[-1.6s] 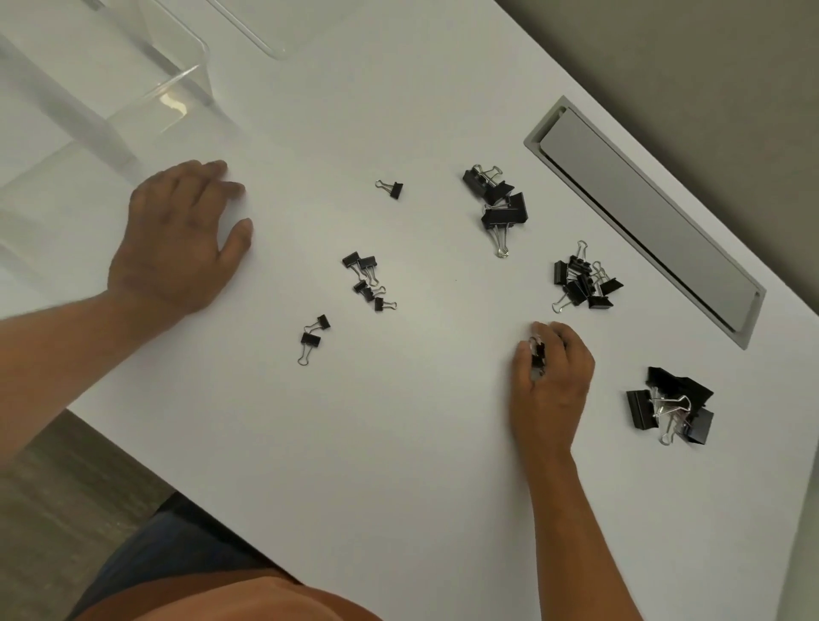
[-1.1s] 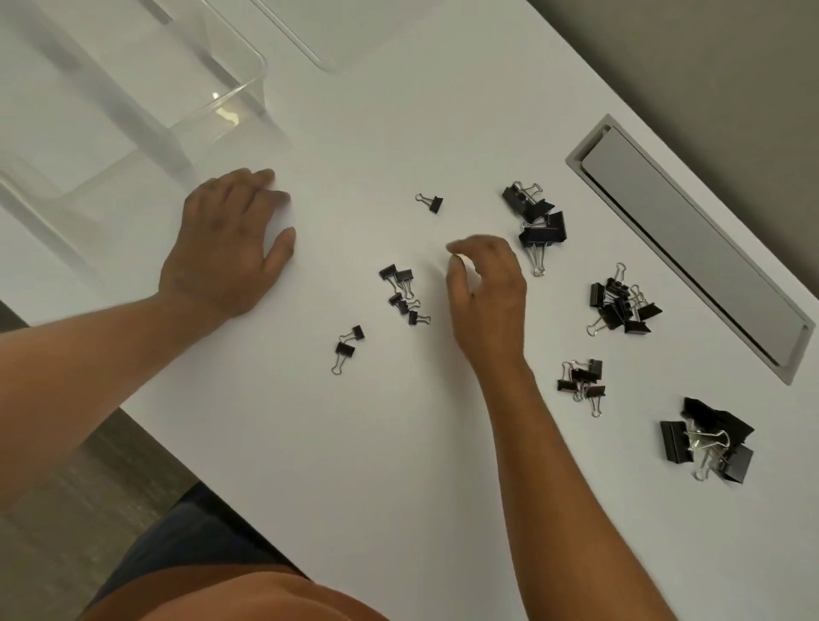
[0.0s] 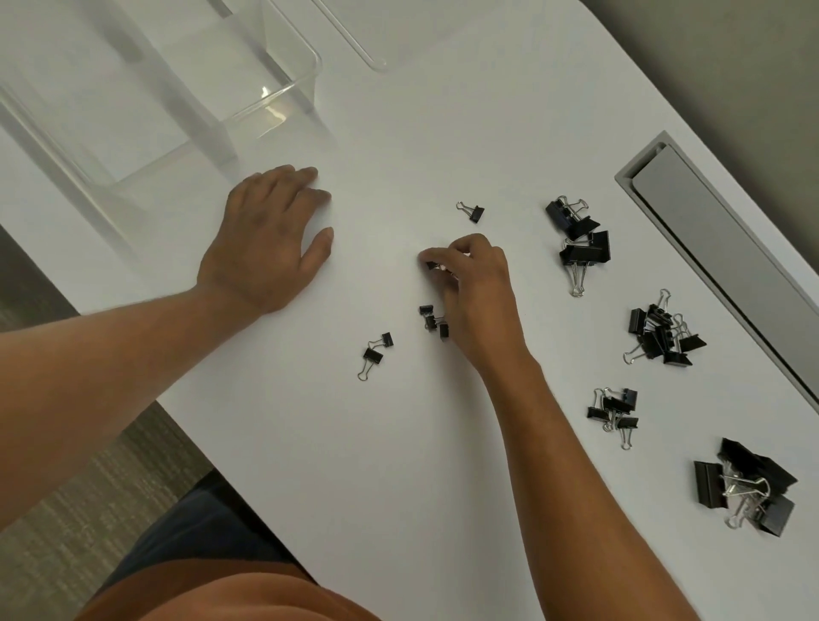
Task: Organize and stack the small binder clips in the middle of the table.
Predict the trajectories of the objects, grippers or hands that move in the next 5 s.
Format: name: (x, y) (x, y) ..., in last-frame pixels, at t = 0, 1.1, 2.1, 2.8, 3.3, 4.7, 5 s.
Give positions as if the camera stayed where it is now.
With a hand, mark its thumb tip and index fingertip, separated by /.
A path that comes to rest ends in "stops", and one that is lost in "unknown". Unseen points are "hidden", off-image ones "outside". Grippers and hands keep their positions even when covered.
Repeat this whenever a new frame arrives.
small black binder clip: (431, 264) (493, 257) stops
small black binder clip: (371, 359) (371, 359) (371, 359) (371, 359) (419, 276) (515, 280) (515, 280)
tiny black binder clip: (385, 341) (385, 341) (386, 336) (463, 354) hidden hidden hidden
bunch of tiny black binder clips: (434, 321) (434, 321) hidden hidden hidden (492, 345) (497, 353)
right hand: (445, 269)/(426, 255) (469, 295)/(466, 278) (397, 353)/(378, 332) (448, 366)/(441, 340) (434, 273)/(423, 264) (480, 365)/(475, 342) (501, 362)/(507, 338)

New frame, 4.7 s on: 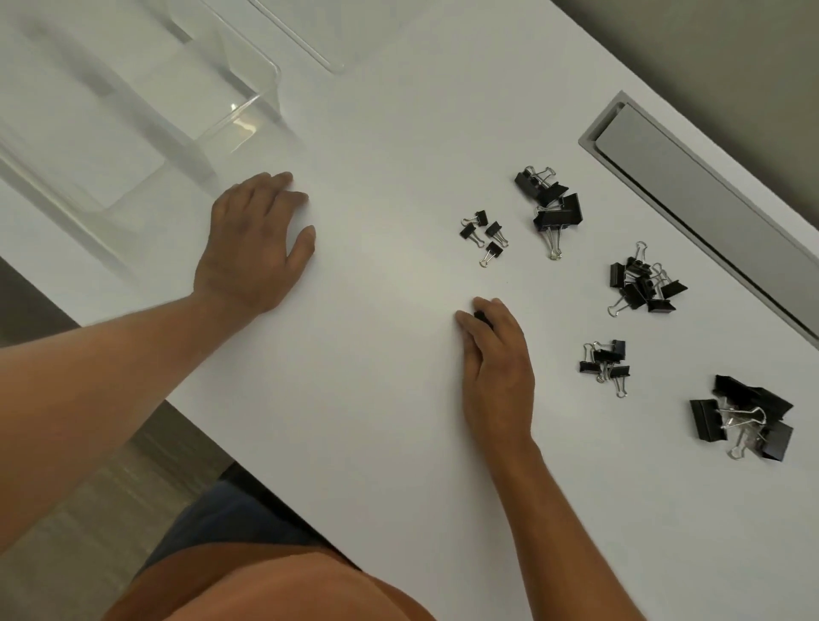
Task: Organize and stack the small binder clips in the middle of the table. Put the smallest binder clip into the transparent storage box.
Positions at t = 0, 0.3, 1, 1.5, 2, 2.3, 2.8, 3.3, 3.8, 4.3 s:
tiny black binder clip: hidden hidden (510, 340) (503, 363) (490, 351) (482, 345) (469, 333) (479, 336) (479, 336) (489, 346)
bunch of tiny black binder clips: (480, 315) (487, 321) (493, 319) (477, 337) (469, 330) (456, 318) (435, 312) (436, 347) (464, 355) (467, 336)
left hand: (305, 226)/(294, 197) (309, 227)/(298, 197) (461, 353)/(484, 317) (470, 321)/(467, 327) (473, 319)/(479, 320) (457, 308)/(460, 307) (435, 301)/(437, 300) (433, 334)/(439, 330) (460, 342)/(464, 336) (463, 324)/(468, 318)
right hand: (471, 334)/(463, 313) (489, 328)/(492, 305) (504, 344)/(509, 331) (504, 380)/(503, 372) (485, 336)/(495, 328) (487, 333)/(492, 322) (477, 348)/(481, 344) (515, 358)/(497, 341) (480, 341)/(496, 323) (480, 337)/(489, 348)

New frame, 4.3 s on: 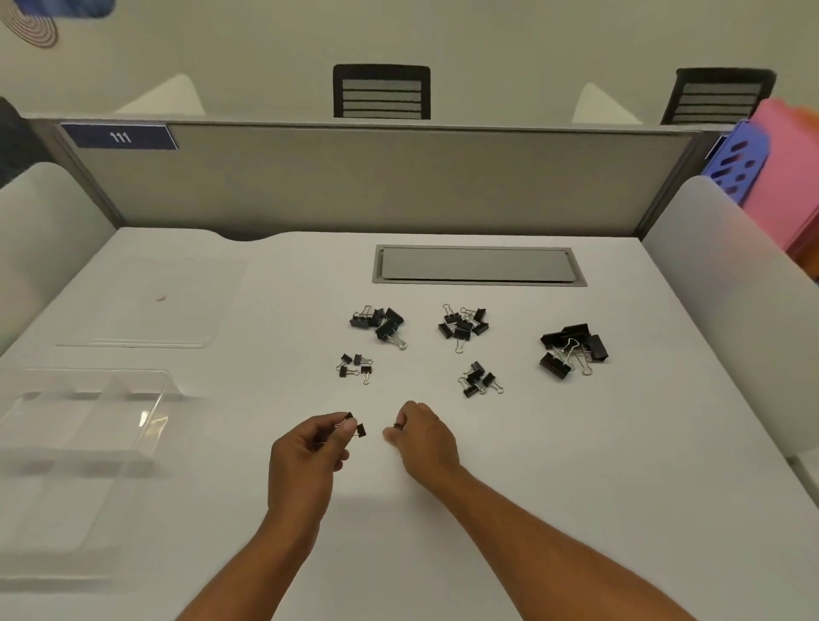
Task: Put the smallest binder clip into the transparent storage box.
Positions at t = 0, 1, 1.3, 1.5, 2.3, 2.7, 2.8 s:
tiny black binder clip: (398, 426) outside outside outside outside stops
bunch of tiny black binder clips: (357, 426) outside outside outside outside stops
left hand: (351, 422)/(351, 417) outside outside outside outside outside outside
right hand: (391, 426)/(402, 428) outside outside outside outside (5, 454)/outside (66, 458)/(39, 451)

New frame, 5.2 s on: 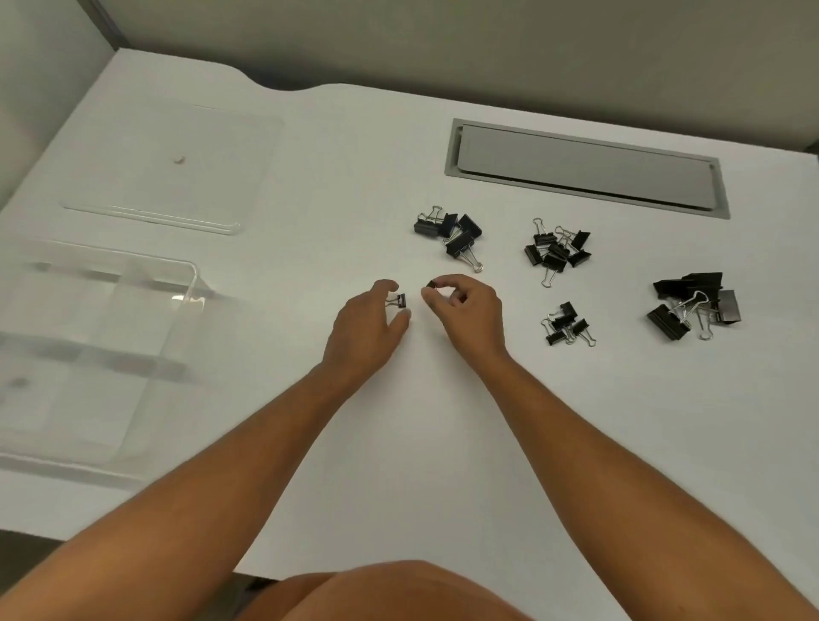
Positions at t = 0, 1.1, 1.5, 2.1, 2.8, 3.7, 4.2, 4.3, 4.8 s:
bunch of small black binder clips: (566, 324) (566, 324) (566, 324) (566, 324) (566, 324) (566, 324) (566, 324) (567, 323) (579, 345)
small black binder clip: (399, 301) (78, 388) outside hidden hidden hidden hidden hidden hidden
small black binder clip: (433, 284) (132, 375) hidden hidden hidden hidden hidden hidden hidden
left hand: (405, 310)/(395, 289) (79, 358)/(71, 400) outside outside outside (372, 382)/(378, 383) (542, 362)/(560, 331) (546, 359)/(561, 330) (535, 341)/(527, 351)
right hand: (428, 290)/(432, 288) (147, 360)/(128, 384) outside (4, 373)/outside (9, 363)/outside (399, 403)/(397, 389) (587, 355)/(587, 328) (584, 350)/(590, 313) (576, 344)/(583, 331)

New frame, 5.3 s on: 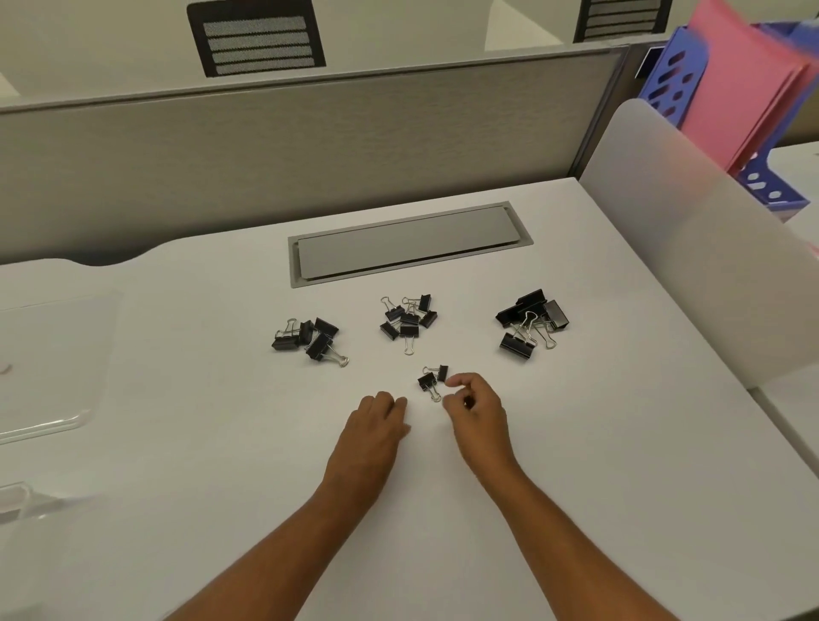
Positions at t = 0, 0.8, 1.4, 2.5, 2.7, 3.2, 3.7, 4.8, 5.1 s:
bunch of small black binder clips: (467, 401) (427, 422) (185, 588) outside outside outside stops
pair of small black binder clips: (434, 379) (434, 379) (434, 379) (434, 379) (434, 379) (434, 379) (434, 379) (371, 396) (257, 472)
left hand: (398, 433)/(398, 410) (339, 480)/(336, 490) (72, 620)/outside outside outside outside (358, 466)/(361, 418) (376, 398)/(372, 378) (270, 477)/(259, 456)
right hand: (453, 399)/(447, 388) (425, 411)/(408, 423) (124, 581)/outside outside outside outside (414, 444)/(398, 428) (392, 396)/(380, 396) (278, 478)/(275, 468)

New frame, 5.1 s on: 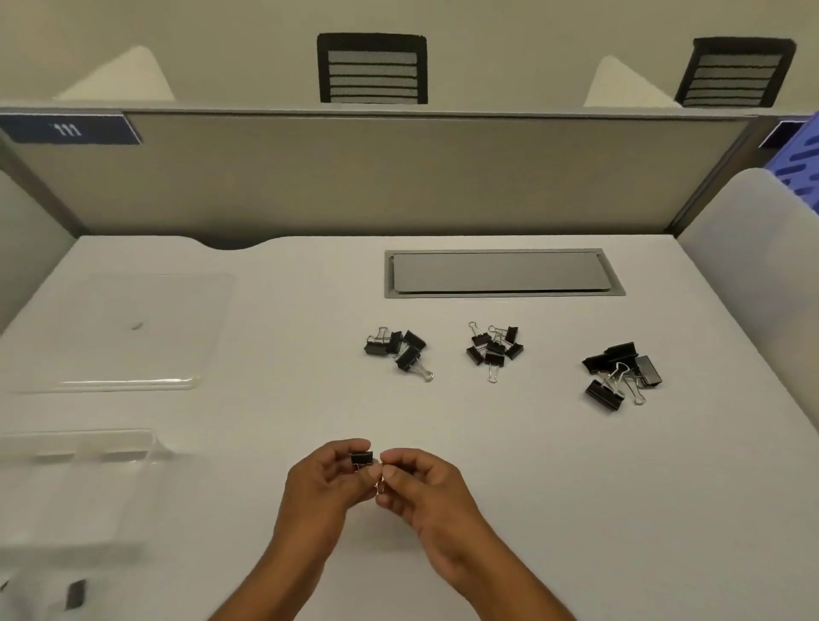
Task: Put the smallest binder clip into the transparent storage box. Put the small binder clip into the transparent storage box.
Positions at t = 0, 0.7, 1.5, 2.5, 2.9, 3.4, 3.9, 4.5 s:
pair of small black binder clips: (367, 462) outside hidden hidden hidden hidden hidden hidden
medium black binder clip: (475, 355) (475, 355) (475, 355) (475, 355) (486, 354) (471, 378) (427, 446) (202, 508)
medium black binder clip: (514, 351) (514, 351) (514, 351) (514, 351) (523, 350) (548, 370) (467, 422) (310, 521)
medium black binder clip: (494, 361) (494, 361) (494, 361) (494, 361) (494, 361) (494, 361) (501, 356) (290, 461)
left hand: (381, 470)/(371, 448) outside (93, 532)/(110, 519) (503, 428)/(511, 409) (485, 360)/(484, 340) (478, 386)/(484, 371) (439, 464)/(441, 437) (202, 520)/(197, 492)
right hand: (387, 473)/(382, 462) (5, 604)/outside (101, 548)/(98, 544) (521, 431)/(516, 419) (519, 361)/(525, 339) (561, 373)/(552, 372) (491, 356)/(515, 358) (279, 470)/(294, 468)

